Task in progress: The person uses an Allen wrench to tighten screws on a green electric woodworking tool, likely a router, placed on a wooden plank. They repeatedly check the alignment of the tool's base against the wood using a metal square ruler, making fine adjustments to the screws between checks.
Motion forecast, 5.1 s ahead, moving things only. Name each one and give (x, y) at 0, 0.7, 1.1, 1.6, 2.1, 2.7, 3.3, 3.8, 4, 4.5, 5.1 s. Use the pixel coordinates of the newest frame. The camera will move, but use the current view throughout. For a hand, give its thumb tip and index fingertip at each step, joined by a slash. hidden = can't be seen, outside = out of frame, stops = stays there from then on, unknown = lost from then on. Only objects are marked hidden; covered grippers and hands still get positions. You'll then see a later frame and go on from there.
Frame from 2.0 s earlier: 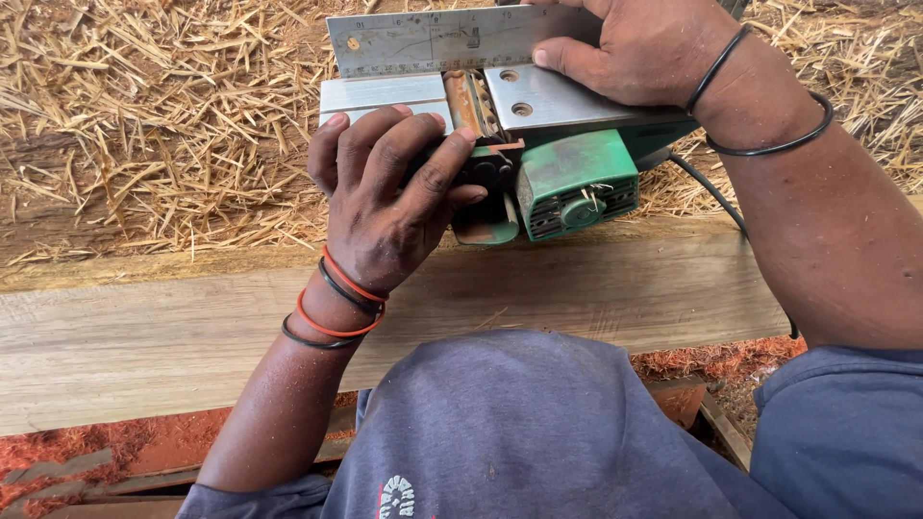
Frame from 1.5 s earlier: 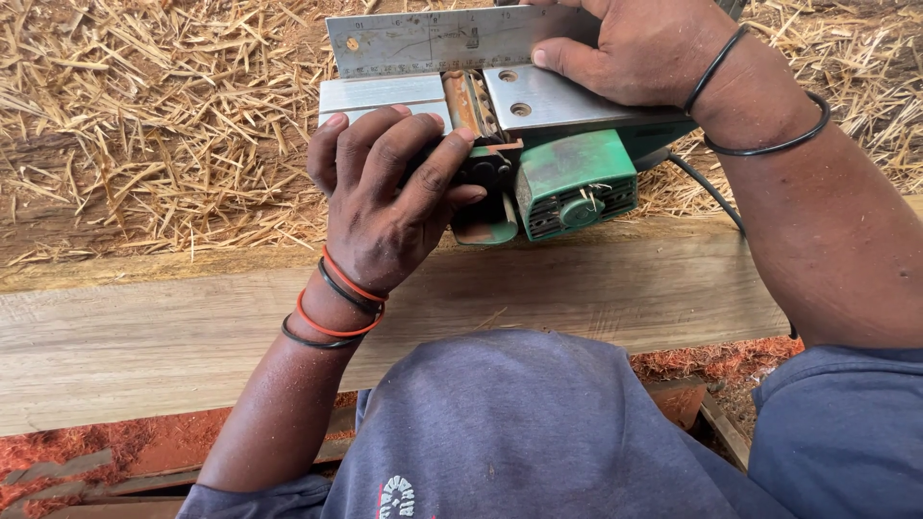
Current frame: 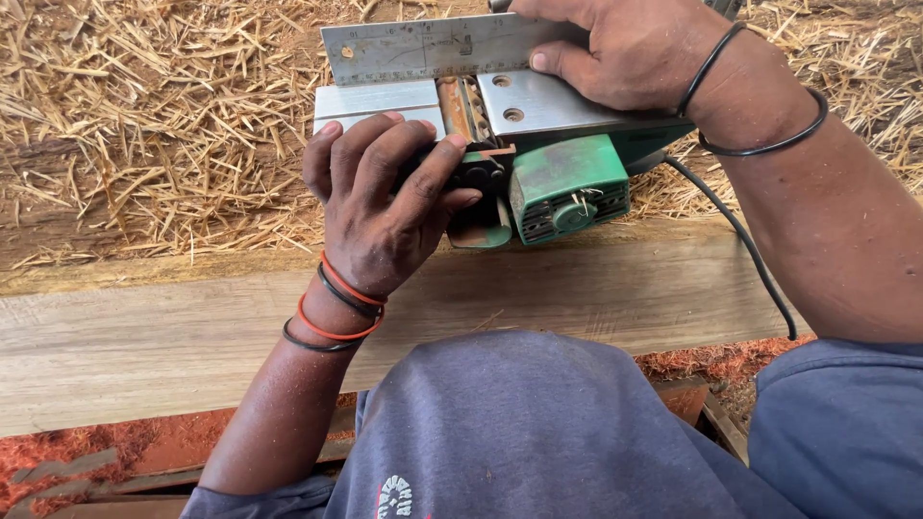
metal square ruler: (493, 42) (494, 46) (495, 45) (502, 39) (502, 35) (504, 42) (518, 80) stops
right hand: (547, 54)/(525, 11) (552, 55)/(519, 19) (558, 49)/(520, 10) (558, 47)/(518, 10) (561, 43)/(566, 50) (558, 44)/(520, 10) (588, 83)/(530, 45) (587, 80)/(532, 46) (586, 78)/(535, 44) stops

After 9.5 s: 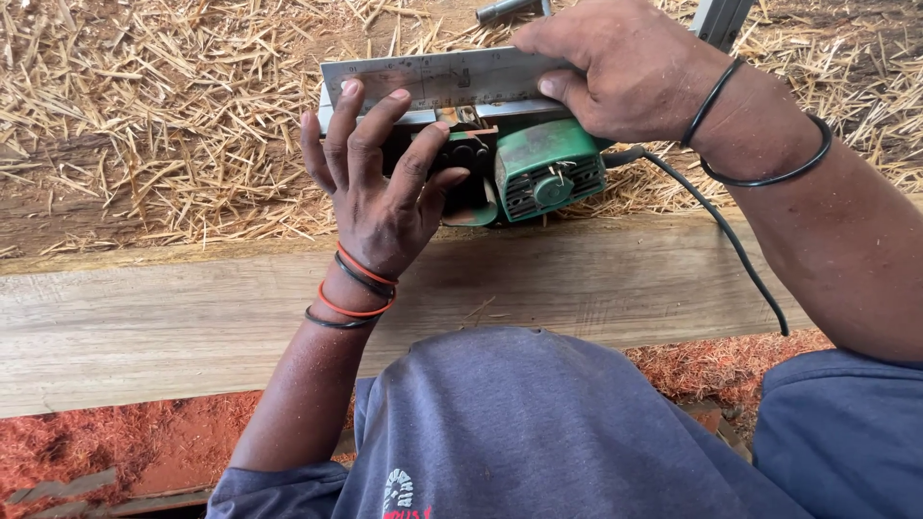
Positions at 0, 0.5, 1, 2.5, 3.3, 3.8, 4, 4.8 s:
green electric planer: (496, 137) (493, 137) (492, 136) (493, 140) (493, 135) (489, 122) (490, 124) (481, 120)
metal square ruler: (499, 74) (495, 74) (498, 74) (499, 78) (499, 71) (489, 56) stops
left hand: (473, 162)/(449, 120) (470, 159)/(446, 118) (470, 164)/(445, 120) (478, 169)/(418, 150) (480, 164)/(436, 131) (473, 150)/(436, 110) (471, 144)/(439, 109) (457, 141)/(437, 99)
right hand: (555, 76)/(521, 51) (558, 74)/(517, 48) (557, 75)/(515, 50) (550, 80)/(513, 49) (553, 77)/(524, 52) (557, 72)/(556, 64) (570, 66)/(574, 62) (546, 58)/(570, 51)

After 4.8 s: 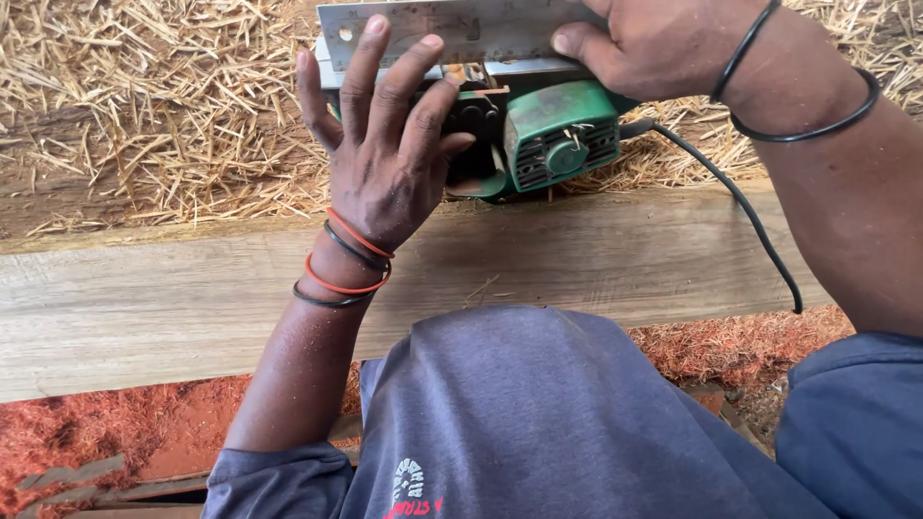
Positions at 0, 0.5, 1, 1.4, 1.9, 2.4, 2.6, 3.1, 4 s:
metal square ruler: (512, 27) (518, 28) (518, 29) (518, 31) (518, 30) (517, 27) (518, 29) outside outside
right hand: (572, 32)/(596, 25) (576, 29)/(606, 30) (576, 30)/(606, 28) (574, 27)/(607, 32) (575, 27)/(603, 39) (573, 29)/(597, 24) (579, 39)/(549, 2) outside (566, 3)/outside

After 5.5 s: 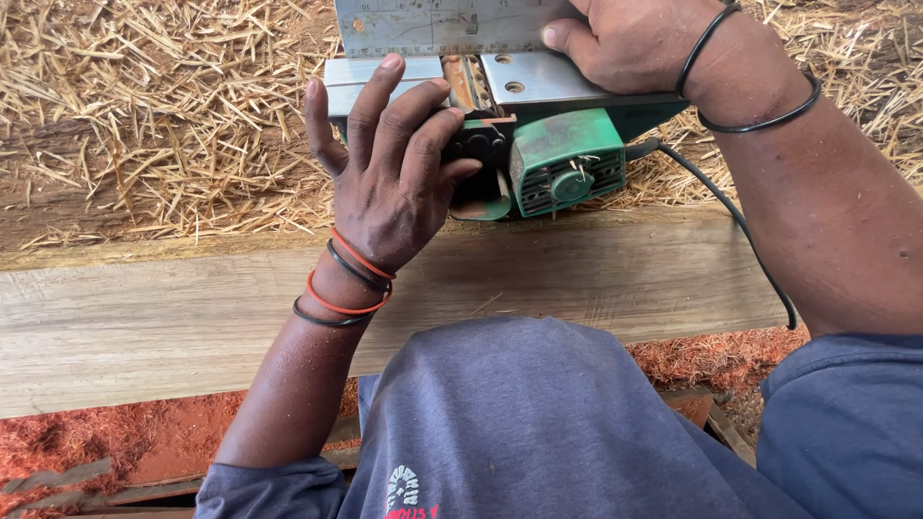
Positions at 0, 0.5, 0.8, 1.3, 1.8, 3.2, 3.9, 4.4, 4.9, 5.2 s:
metal square ruler: (509, 23) (508, 24) (507, 25) (507, 26) (508, 26) (504, 28) outside outside outside outside
left hand: (487, 148)/(459, 108) (485, 148)/(459, 109) (482, 150)/(459, 109) (484, 149)/(460, 112) (484, 149)/(459, 111) (481, 148)/(456, 110) (491, 164)/(465, 121) (481, 158)/(454, 118) (460, 161)/(492, 103) (464, 154)/(479, 100)
right hand: (561, 28)/(574, 27) (560, 31)/(574, 25) (560, 29)/(571, 25) (561, 31)/(574, 27) (560, 32)/(575, 26) (557, 32)/(536, 3) (578, 11)/outside outside outside outside

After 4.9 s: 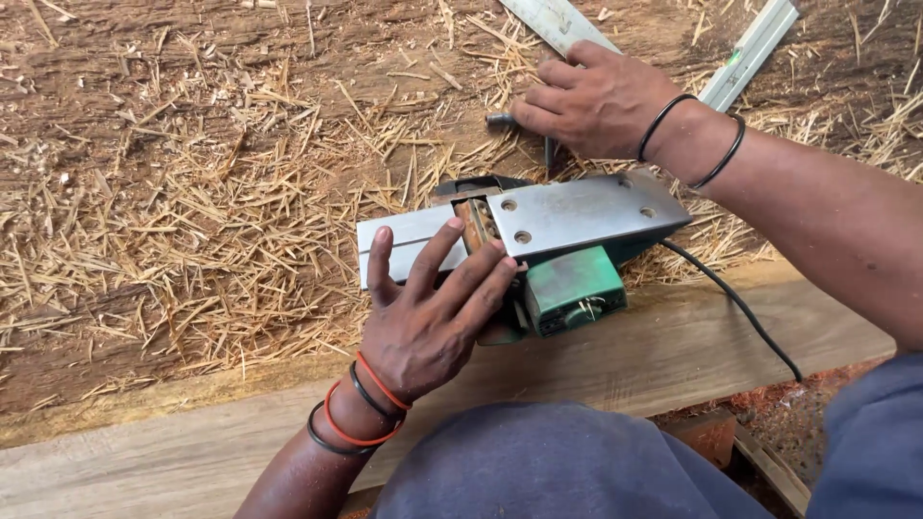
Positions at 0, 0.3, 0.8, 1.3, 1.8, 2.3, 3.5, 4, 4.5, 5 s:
green electric planer: (525, 254) (525, 247) (513, 243) stops
metal T-handle wrench: (534, 123) (527, 83) (472, 151) (464, 155) (470, 158) (471, 138) (489, 203) (491, 210) (500, 201) (497, 205)
left hand: (493, 298)/(516, 252) (495, 293)/(505, 252) (485, 289)/(497, 253) (485, 289)/(495, 251) (483, 292)/(493, 251) (482, 290)/(492, 256) (493, 289)/(482, 260) stops
right hand: (546, 122)/(525, 103) (557, 81)/(532, 98) (527, 160)/(498, 152) (497, 150)/(505, 165) (494, 145)/(521, 157) (519, 145)/(514, 140) (553, 202)/(509, 220) (568, 209)/(518, 223) (554, 214)/(528, 196) (546, 212)/(525, 187)

